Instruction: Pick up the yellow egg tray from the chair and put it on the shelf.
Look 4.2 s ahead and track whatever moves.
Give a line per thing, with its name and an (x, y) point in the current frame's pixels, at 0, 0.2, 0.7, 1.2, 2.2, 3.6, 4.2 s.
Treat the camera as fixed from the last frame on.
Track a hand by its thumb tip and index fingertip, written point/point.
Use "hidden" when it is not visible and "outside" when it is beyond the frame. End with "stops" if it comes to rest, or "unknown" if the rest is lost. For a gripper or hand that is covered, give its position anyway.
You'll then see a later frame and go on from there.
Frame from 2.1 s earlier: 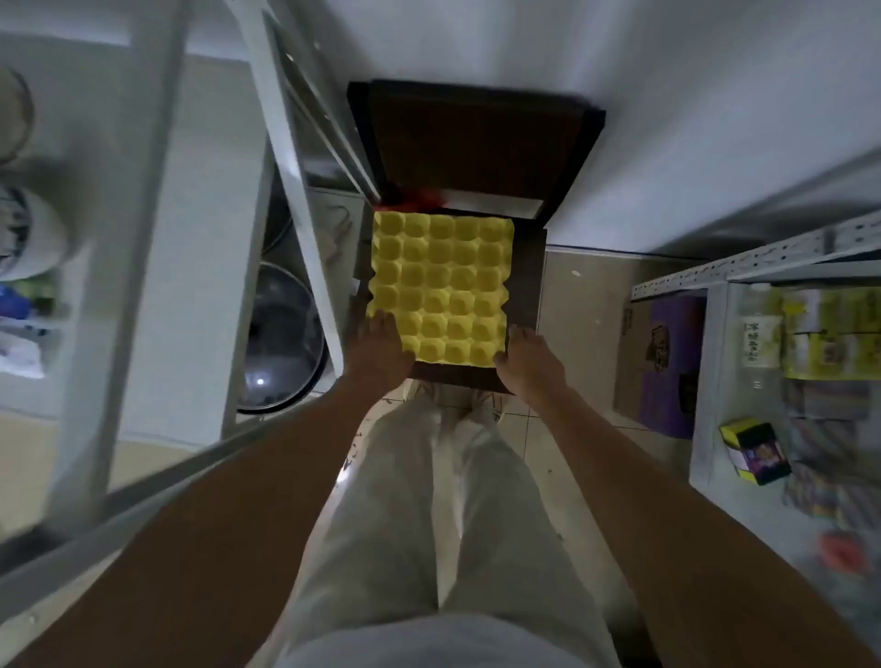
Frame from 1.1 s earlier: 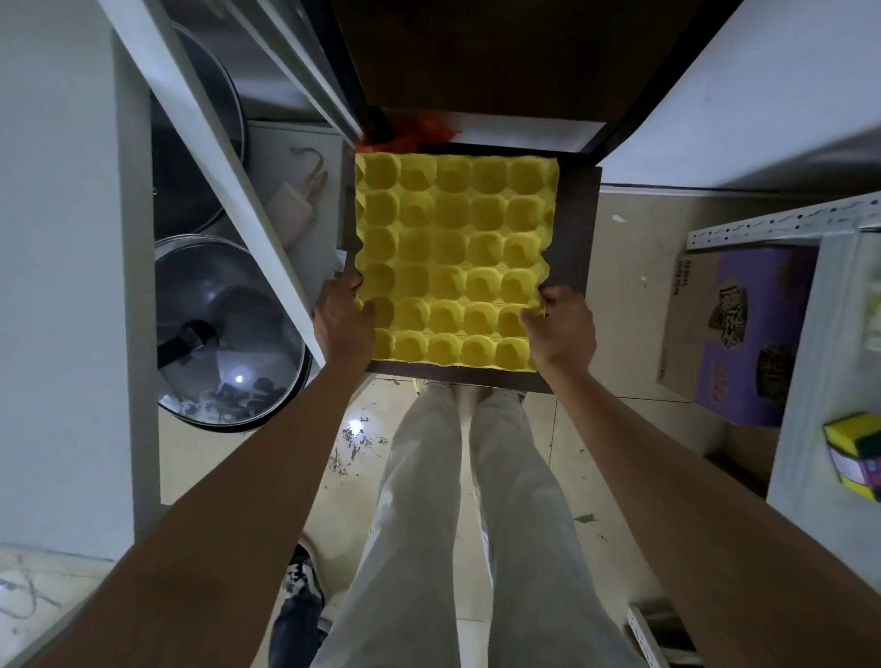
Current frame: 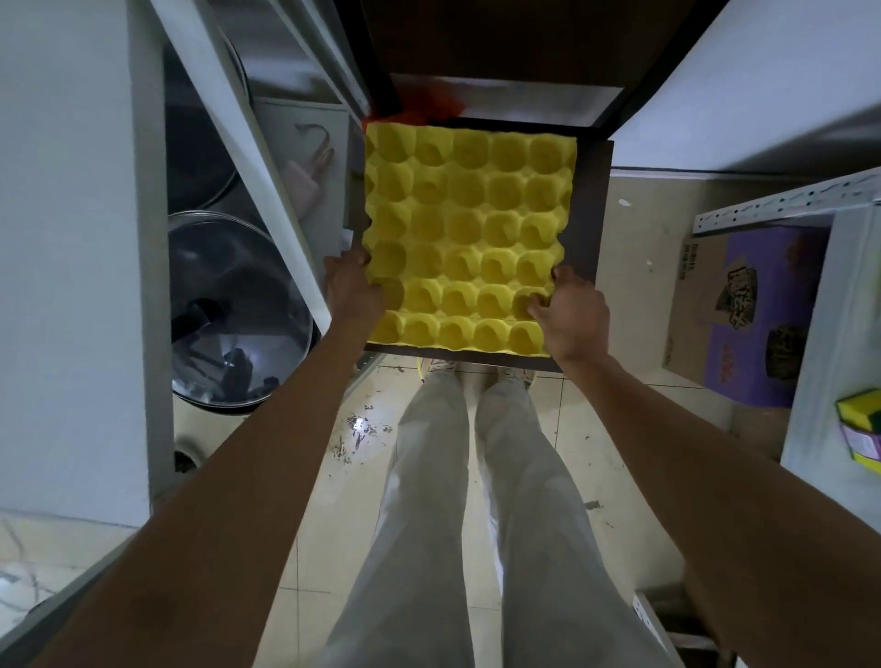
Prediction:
yellow egg tray: (467, 238) (468, 231) (476, 238) (509, 217) (828, 354) hidden hidden
left hand: (369, 288)/(366, 269) (367, 283)/(369, 266) (377, 286)/(375, 259) (398, 242)/(392, 232) (597, 276)/(597, 232) unknown
right hand: (533, 294)/(555, 280) (538, 290)/(558, 272) (554, 282)/(555, 284) (613, 281)/(604, 282) outside unknown

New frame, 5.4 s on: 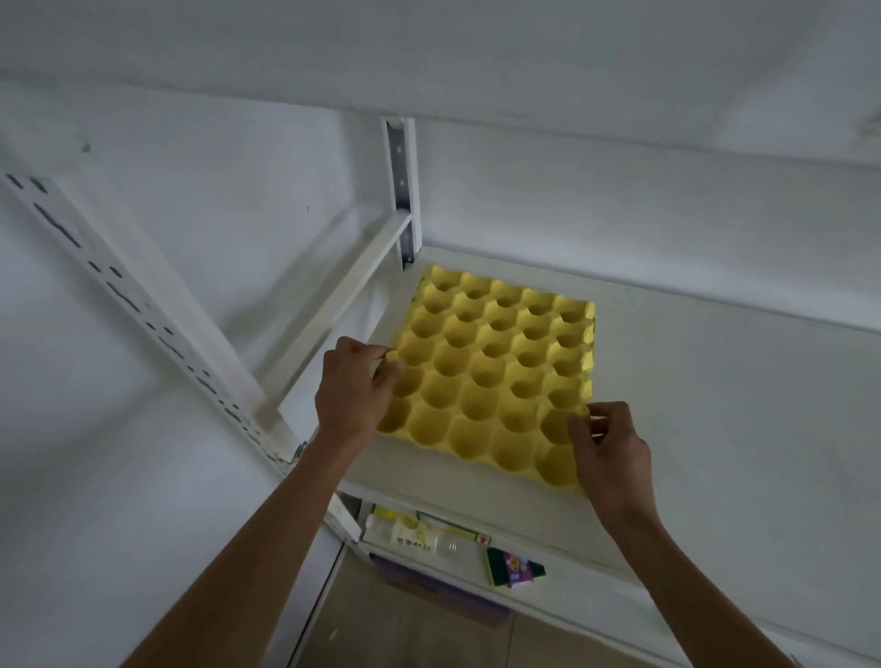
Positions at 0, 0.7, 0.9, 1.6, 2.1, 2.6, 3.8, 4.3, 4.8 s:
yellow egg tray: (490, 366) (473, 316) (469, 307) (468, 302) (471, 302) stops
left hand: (398, 358)/(389, 349) (378, 315)/(379, 315) (385, 330)/(386, 318) (379, 325)/(382, 306) (389, 321)/(383, 302) (420, 332)/(397, 299) outside outside outside
right hand: (576, 412)/(587, 408) (547, 344)/(552, 346) (538, 338)/(543, 338) (539, 333)/(546, 333) (538, 327)/(545, 329) (556, 334)/(577, 317) outside outside outside

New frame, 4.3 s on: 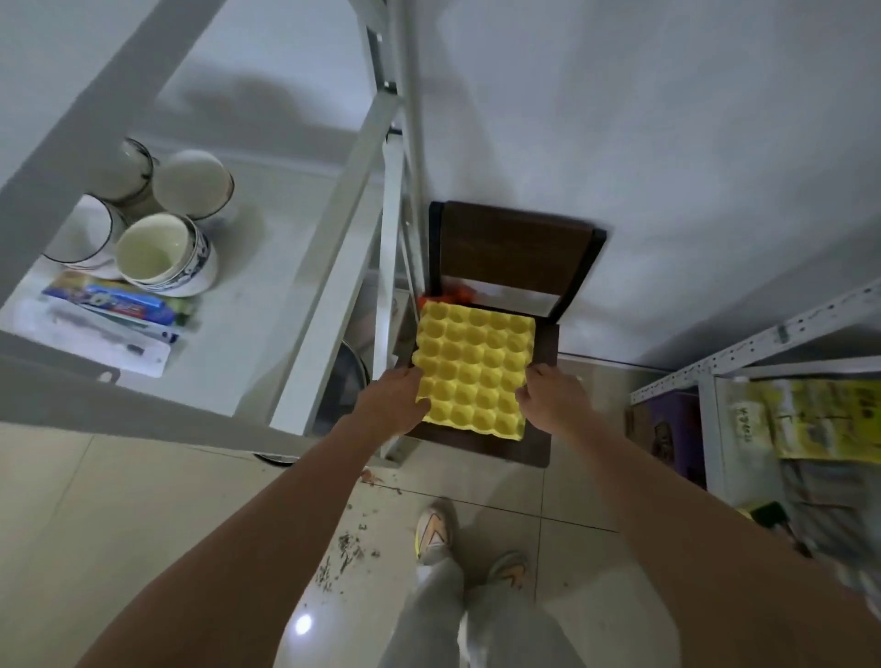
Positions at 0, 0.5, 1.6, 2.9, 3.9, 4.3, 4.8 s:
yellow egg tray: (472, 369) (472, 369) (472, 369) (675, 401) outside outside outside
left hand: (426, 399)/(418, 379) (420, 383)/(422, 380) (430, 381)/(414, 371) (618, 358)/(601, 341) outside outside outside
right hand: (520, 384)/(532, 378) (521, 389)/(527, 387) (515, 397)/(525, 400) (693, 491)/(708, 502) outside outside outside

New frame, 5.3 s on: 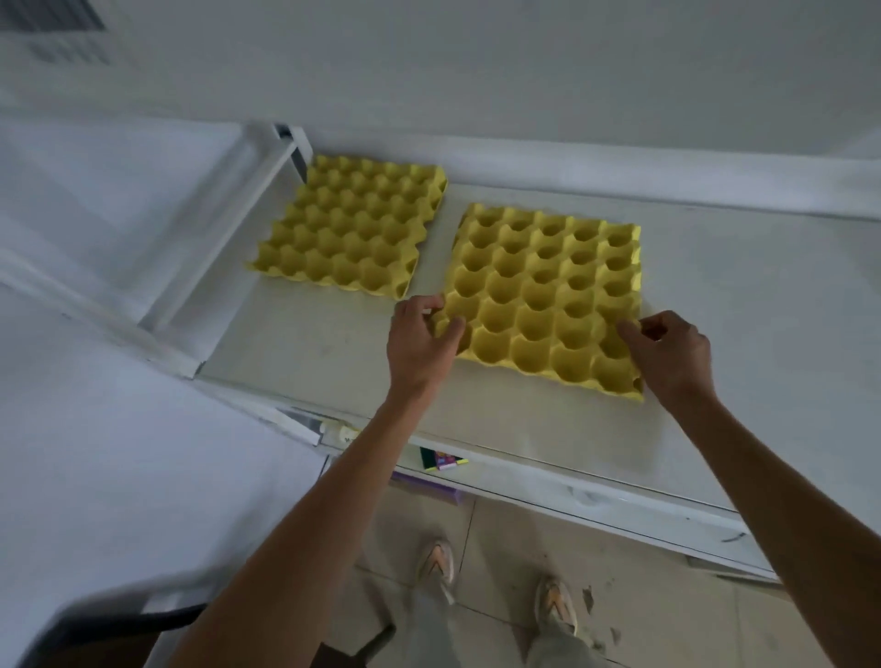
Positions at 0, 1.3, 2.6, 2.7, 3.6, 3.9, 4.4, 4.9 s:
yellow egg tray: (542, 293) (490, 245) (490, 234) (489, 233) (517, 265) (517, 265) hidden hidden
left hand: (463, 316)/(443, 301) (435, 299)/(432, 293) (426, 291)/(393, 254) (426, 291)/(394, 252) (270, 486)/(219, 454) outside outside outside
right hand: (622, 322)/(632, 333) (572, 264)/(588, 272) (579, 251)/(587, 264) (583, 251)/(586, 270) (354, 377)/(340, 338) (263, 610)/(253, 572) outside outside

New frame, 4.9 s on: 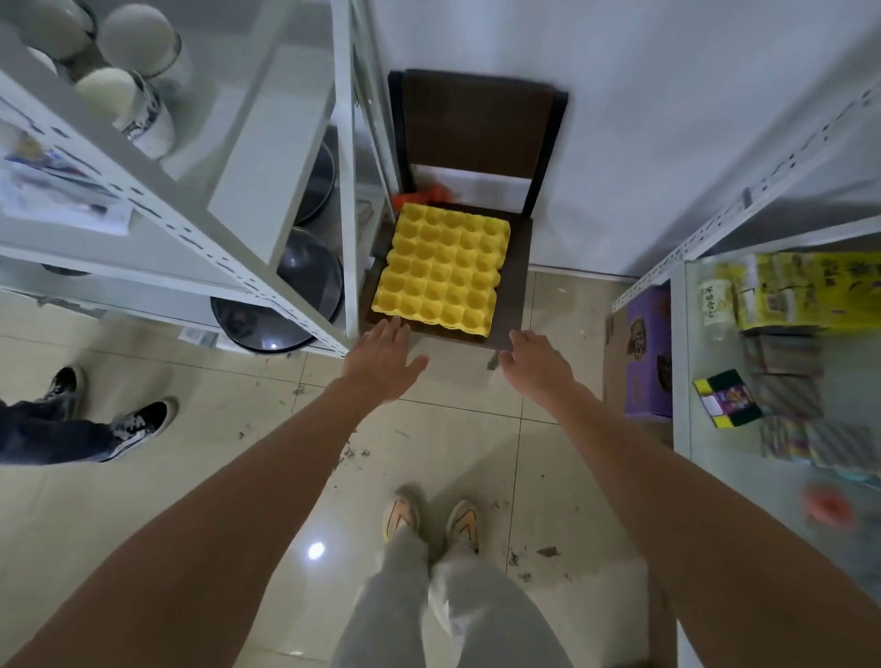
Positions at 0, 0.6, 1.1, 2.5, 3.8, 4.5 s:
yellow egg tray: (443, 269) (443, 269) (445, 262) (455, 261) (511, 240) (846, 531)
left hand: (424, 351)/(402, 320) (422, 302)/(405, 286) (393, 286)/(375, 275) (400, 285)/(394, 289) (451, 233)/(436, 230) (741, 413)/(738, 399)
right hand: (510, 349)/(515, 337) (492, 303)/(499, 304) (485, 296)/(496, 299) (498, 297)/(512, 298) (544, 297)/(552, 300) outside

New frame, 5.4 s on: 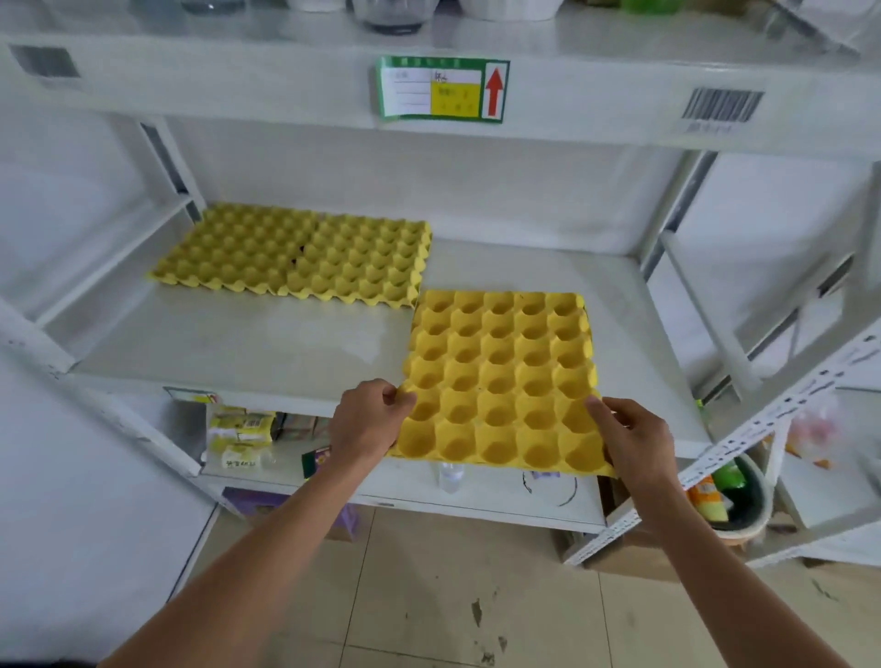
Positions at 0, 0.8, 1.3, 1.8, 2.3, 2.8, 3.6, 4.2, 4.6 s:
yellow egg tray: (501, 376) (497, 298) (491, 275) (492, 272) (494, 272) (494, 272) hidden hidden hidden
left hand: (414, 389)/(402, 404) (434, 300)/(432, 307) (450, 305)/(436, 291) (449, 310)/(436, 290) (447, 294)/(425, 272) (320, 468)/(267, 453) outside outside outside
right hand: (592, 395)/(592, 403) (560, 309)/(560, 321) (548, 285)/(549, 303) (546, 280)/(552, 288) (550, 279)/(562, 280) (412, 365)/(416, 329) outside outside outside

